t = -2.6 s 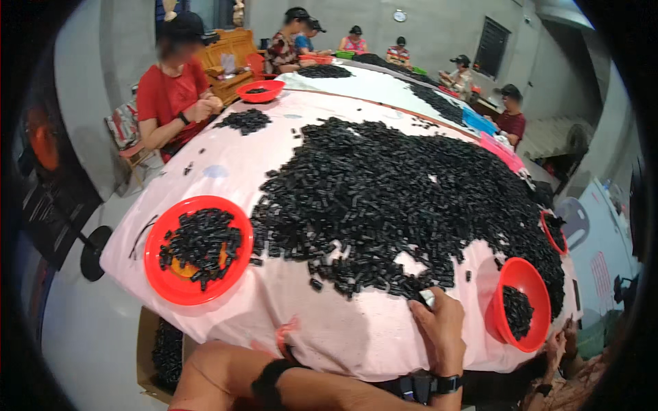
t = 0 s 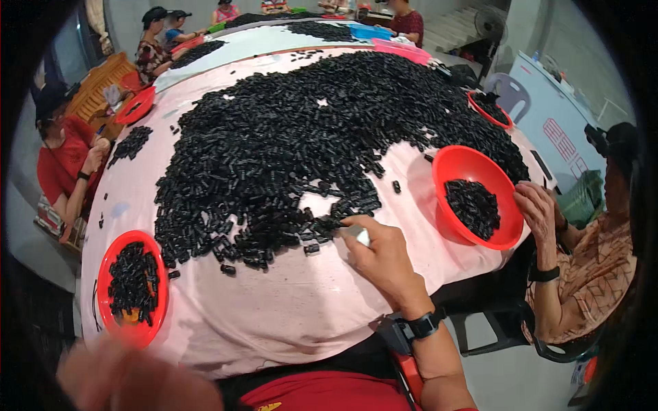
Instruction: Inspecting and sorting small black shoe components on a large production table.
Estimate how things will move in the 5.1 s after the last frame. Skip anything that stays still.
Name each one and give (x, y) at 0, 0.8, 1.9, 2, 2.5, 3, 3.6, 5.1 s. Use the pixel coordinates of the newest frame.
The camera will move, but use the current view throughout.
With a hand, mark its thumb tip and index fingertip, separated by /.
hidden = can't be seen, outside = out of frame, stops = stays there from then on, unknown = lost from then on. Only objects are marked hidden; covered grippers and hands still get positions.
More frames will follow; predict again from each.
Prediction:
small metal trimming blade: (360, 236) (355, 261) (339, 266) (343, 265) (360, 258) (362, 256) (350, 258) (354, 260)
right hand: (348, 238)/(349, 225) (321, 275)/(335, 258) (313, 281)/(331, 259) (315, 276)/(331, 258) (326, 262)/(328, 244) (330, 251)/(327, 244) (315, 282)/(339, 257) (326, 266)/(324, 254)

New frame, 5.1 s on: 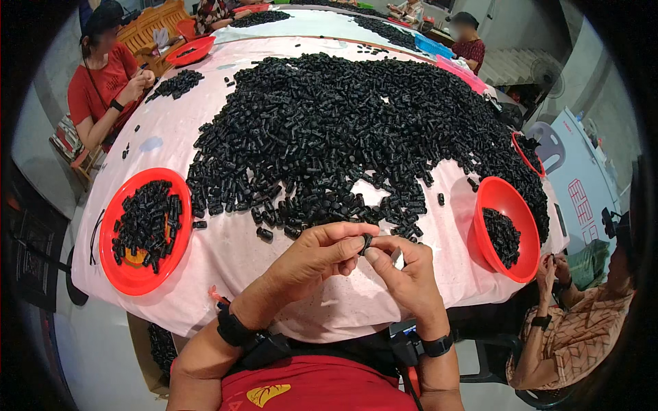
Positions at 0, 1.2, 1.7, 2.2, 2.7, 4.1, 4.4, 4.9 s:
left hand: (358, 240)/(372, 230) (361, 250)/(376, 239) (364, 250)/(378, 240) stops
right hand: (367, 256)/(366, 244) (352, 271)/(381, 253) (354, 269)/(383, 249) (353, 269)/(383, 253) (355, 269)/(378, 252) (356, 269)/(377, 251) (355, 274)/(382, 253) (352, 274)/(384, 255)

